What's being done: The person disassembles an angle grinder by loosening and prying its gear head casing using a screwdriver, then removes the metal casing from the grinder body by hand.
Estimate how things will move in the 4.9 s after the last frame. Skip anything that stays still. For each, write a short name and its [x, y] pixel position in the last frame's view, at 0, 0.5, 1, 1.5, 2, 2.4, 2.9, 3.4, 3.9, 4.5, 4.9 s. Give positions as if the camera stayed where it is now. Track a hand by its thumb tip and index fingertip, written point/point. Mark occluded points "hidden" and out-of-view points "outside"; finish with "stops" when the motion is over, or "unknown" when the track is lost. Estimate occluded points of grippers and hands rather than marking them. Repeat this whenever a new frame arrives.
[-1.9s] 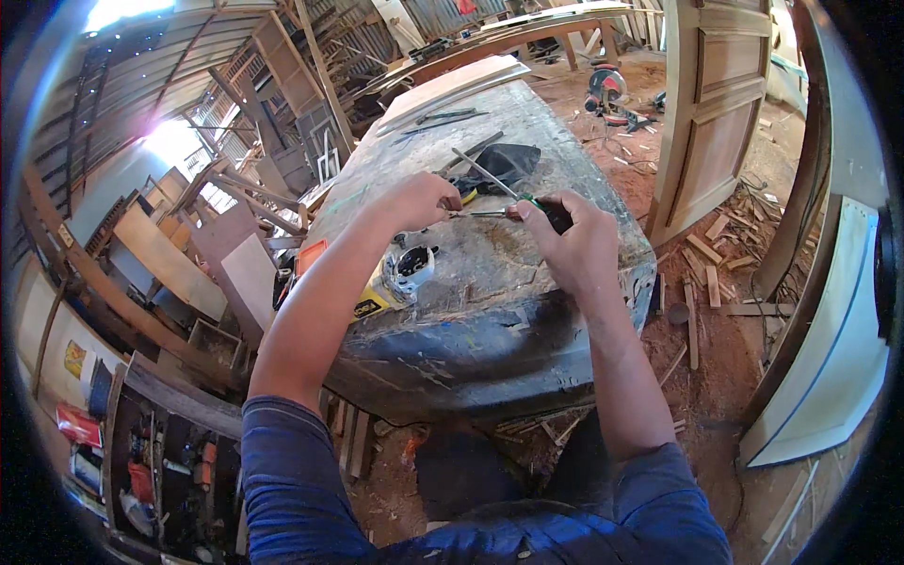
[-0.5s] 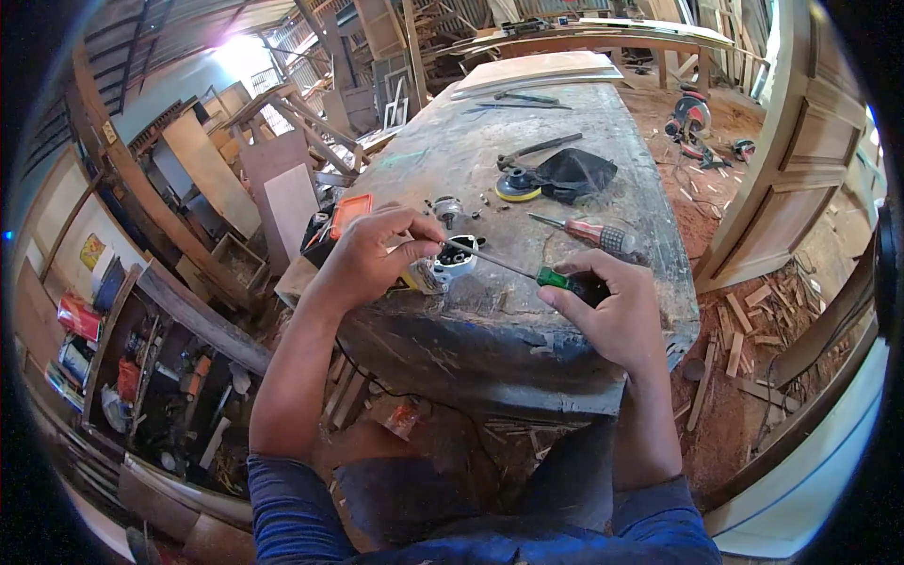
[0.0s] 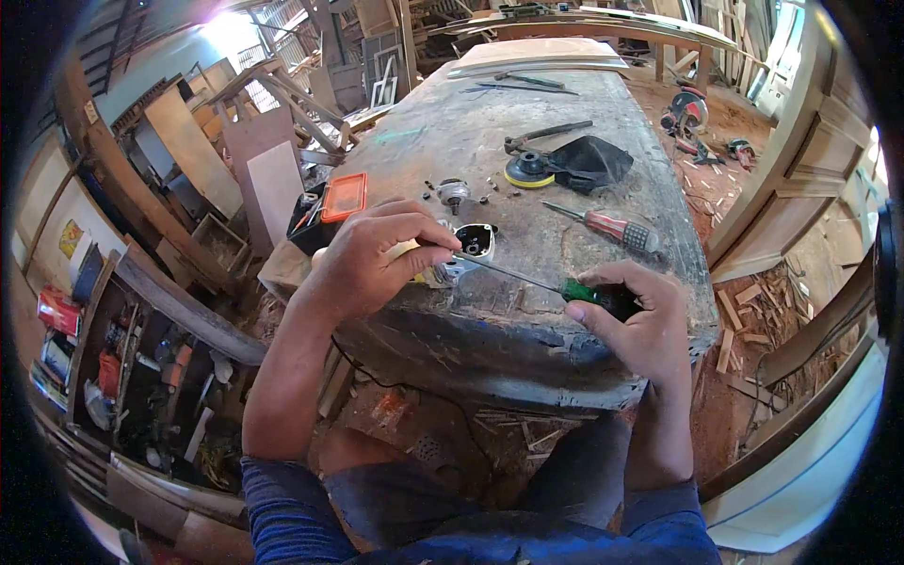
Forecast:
green and black screwdriver: [562, 290] [567, 287] [567, 285] [565, 285] [573, 218] [564, 207] [559, 207] [558, 223] [559, 220] [557, 222] [560, 214]
left hand: [446, 256]/[451, 245] [450, 248]/[455, 237] [448, 248]/[456, 233] [451, 254]/[460, 241] [470, 221]/[481, 215] [465, 224]/[475, 215] [464, 225]/[471, 217] [459, 225]/[467, 219] [451, 229]/[468, 218] [443, 223]/[467, 217] [452, 221]/[467, 220]
right hand: [571, 311]/[590, 285] [576, 311]/[598, 283] [575, 311]/[598, 283] [572, 317]/[595, 280] [583, 235]/[602, 196] [577, 217]/[592, 190] [573, 219]/[591, 195] [583, 236]/[595, 215] [592, 209]/[596, 202] [594, 186]/[599, 217] [598, 182]/[612, 220]

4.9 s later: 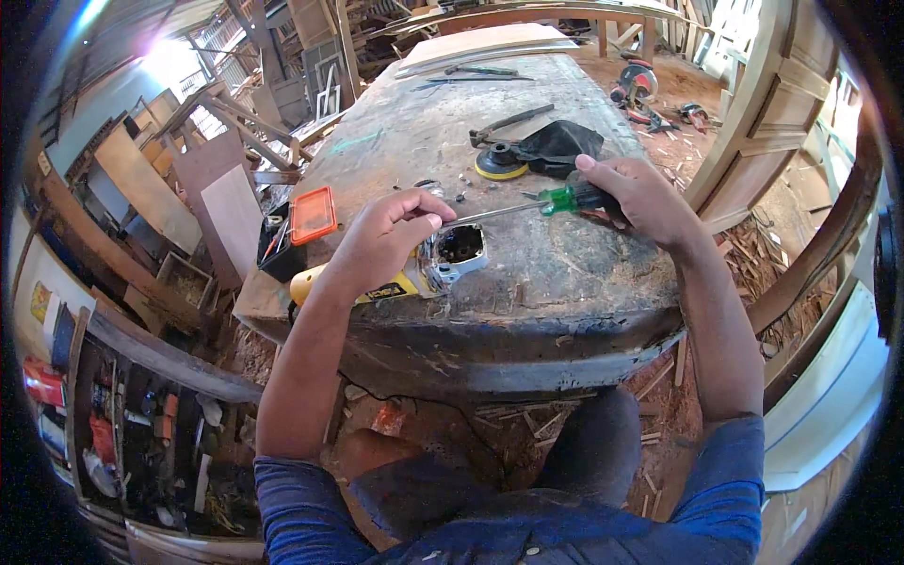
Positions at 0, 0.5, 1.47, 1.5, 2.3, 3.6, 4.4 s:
left hand: [433, 225]/[447, 222] [453, 222]/[446, 223] [453, 220]/[451, 218] [453, 219]/[451, 218] [453, 222]/[451, 220] [416, 186]/[447, 190] [416, 195]/[446, 191]
right hand: [579, 167]/[594, 203] [579, 177]/[589, 199] [599, 146]/[594, 192] [600, 145]/[599, 194] [589, 159]/[596, 194] [571, 170]/[589, 208] [559, 163]/[575, 201]

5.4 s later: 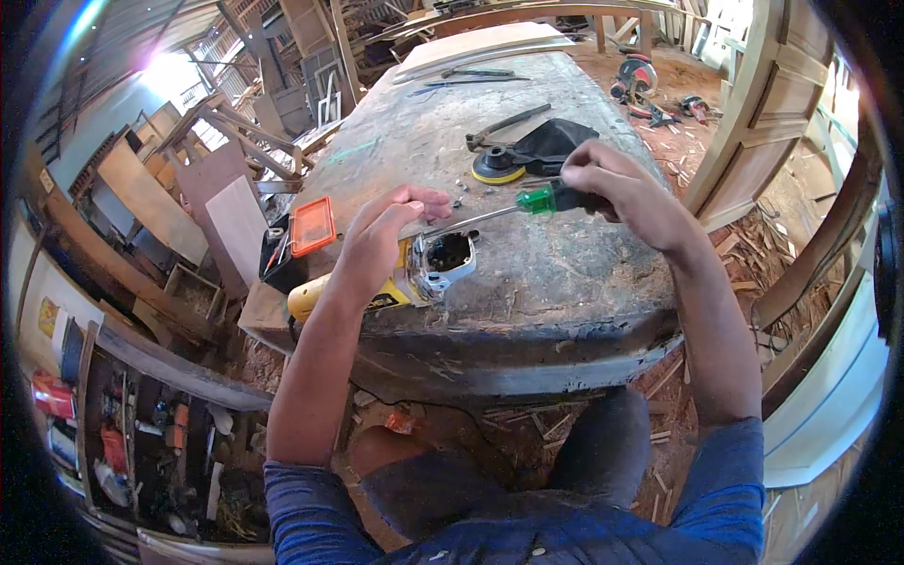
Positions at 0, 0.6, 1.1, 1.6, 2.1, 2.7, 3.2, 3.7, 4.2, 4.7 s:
green and black screwdriver: [520, 205] [514, 200] [519, 210] [433, 215] [442, 212] [447, 215] [443, 223] [533, 221] [544, 203] [542, 232]
left hand: [415, 204]/[443, 199] [412, 205]/[442, 198] [417, 207]/[445, 200] [381, 233]/[390, 227] [380, 236]/[392, 223] [379, 240]/[392, 221] [377, 242]/[392, 221] [377, 237]/[387, 215] [374, 235]/[380, 218] [365, 240]/[364, 222]
right hand: [561, 172]/[577, 192] [575, 153]/[576, 179] [562, 197]/[582, 204] [555, 221]/[562, 186] [551, 214]/[561, 198] [547, 207]/[564, 204] [544, 202]/[559, 206] [539, 197]/[559, 210] [562, 200]/[587, 186] [576, 225]/[587, 201]

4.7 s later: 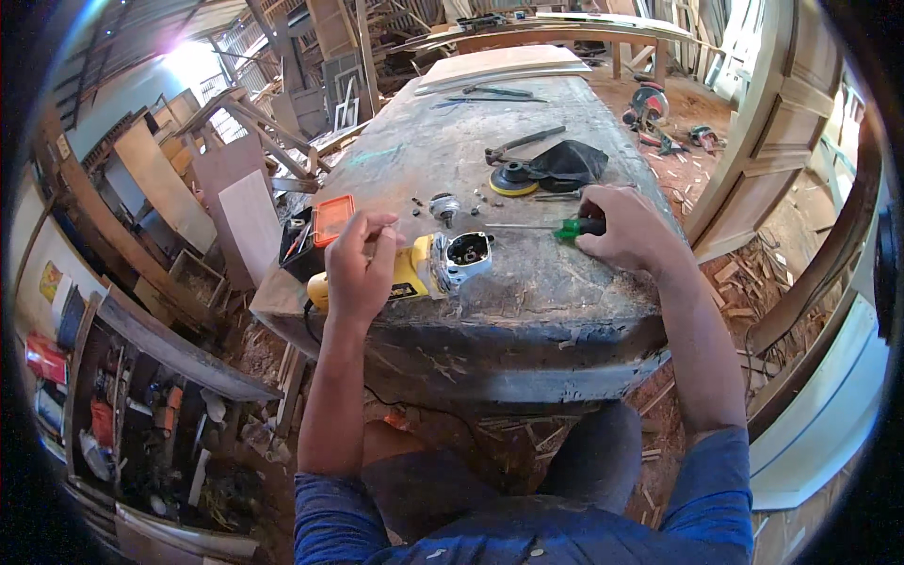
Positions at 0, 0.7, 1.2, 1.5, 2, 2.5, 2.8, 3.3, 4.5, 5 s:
green and black screwdriver: [558, 227] [541, 218] [541, 218] [541, 218] [541, 218] [541, 218] [581, 229] [588, 231] [583, 255] [594, 258]
yellow angle grinder: [405, 271] [399, 246] [436, 273] [439, 274] [439, 274] [424, 266] [416, 257] [424, 262] [429, 254] [430, 254]
left hand: [391, 237]/[391, 220] [400, 283]/[372, 217] [430, 317]/[404, 227] [434, 315]/[408, 229] [432, 315]/[409, 233] [419, 307]/[398, 222] [418, 289]/[399, 214] [452, 243]/[435, 203] [448, 258]/[438, 203] [449, 257]/[438, 206]
right hand: [584, 239]/[595, 218] [549, 206]/[544, 195] [515, 210]/[511, 200] [523, 209]/[519, 203] [520, 214]/[522, 205] [542, 203]/[545, 189] [581, 226]/[593, 208] [586, 247]/[589, 223] [579, 284]/[582, 255] [577, 281]/[578, 256]

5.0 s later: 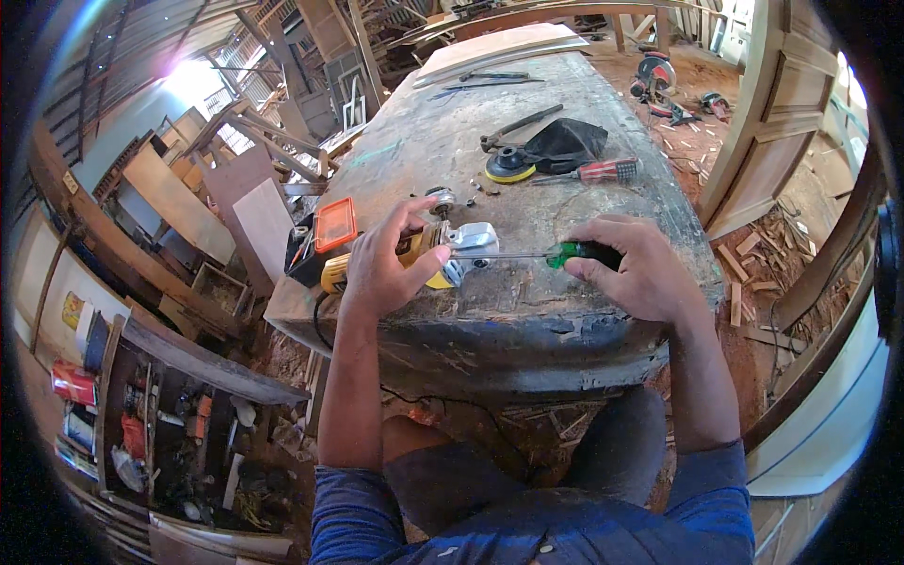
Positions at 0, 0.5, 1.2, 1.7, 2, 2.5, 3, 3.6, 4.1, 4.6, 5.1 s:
green and black screwdriver: [549, 256] [551, 255] [552, 256] [551, 256] [552, 252] [552, 242] [549, 245] [536, 277] [546, 288] [550, 286] [522, 323]
yellow angle grinder: [415, 253] [414, 253] [413, 254] [413, 253] [415, 253] [413, 253] [416, 253] [423, 265] [403, 266] [412, 265] [408, 259]
left hand: [441, 253]/[428, 202] [445, 259]/[427, 204] [441, 255]/[425, 201] [441, 253]/[425, 201] [441, 253]/[427, 201] [442, 252]/[429, 201] [442, 248]/[433, 199] [424, 237]/[438, 209] [426, 242]/[438, 214] [433, 240]/[451, 215] [438, 243]/[454, 218]
right hand: [574, 269]/[574, 241] [575, 272]/[576, 241] [577, 275]/[576, 243] [575, 274]/[575, 243] [577, 272]/[585, 228] [589, 221]/[600, 188] [595, 251]/[595, 202] [579, 301]/[571, 262] [570, 308]/[568, 272] [575, 315]/[567, 274] [559, 364]/[578, 324]

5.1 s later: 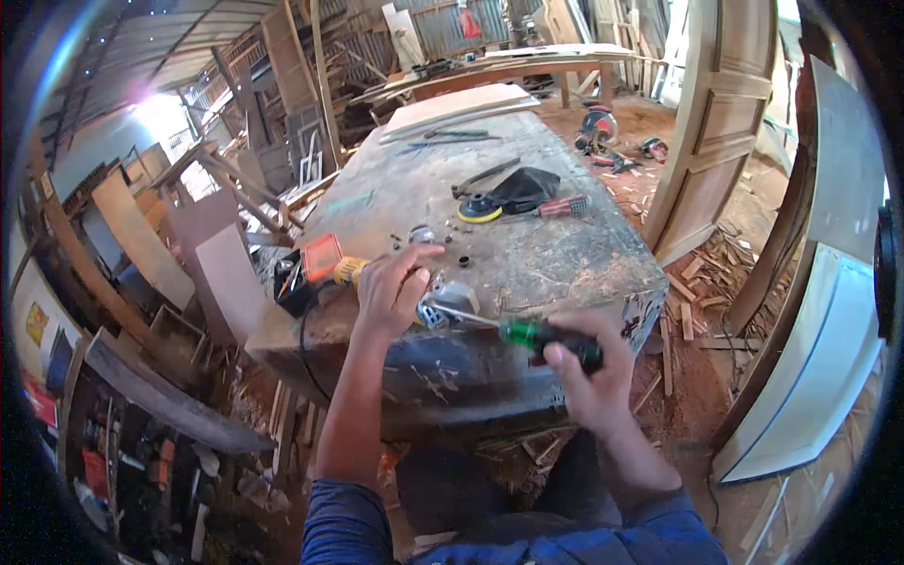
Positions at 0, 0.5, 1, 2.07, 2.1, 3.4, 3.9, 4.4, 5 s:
green and black screwdriver: [508, 329] [500, 355] [506, 342] [500, 358] [502, 355] [503, 358] [510, 332] [502, 344] [511, 341]
left hand: [427, 272]/[439, 252] [431, 280]/[443, 258] [430, 273]/[446, 251] [430, 275]/[448, 254] [429, 275]/[447, 254] [420, 276]/[441, 249] [412, 273]/[430, 246] stops
right hand: [548, 352]/[557, 321] [541, 386]/[551, 358] [529, 384]/[545, 344] [537, 398]/[548, 363] [543, 389]/[550, 360] [529, 392]/[530, 352] [560, 341]/[570, 330] [533, 385]/[554, 344] [548, 373]/[560, 345]

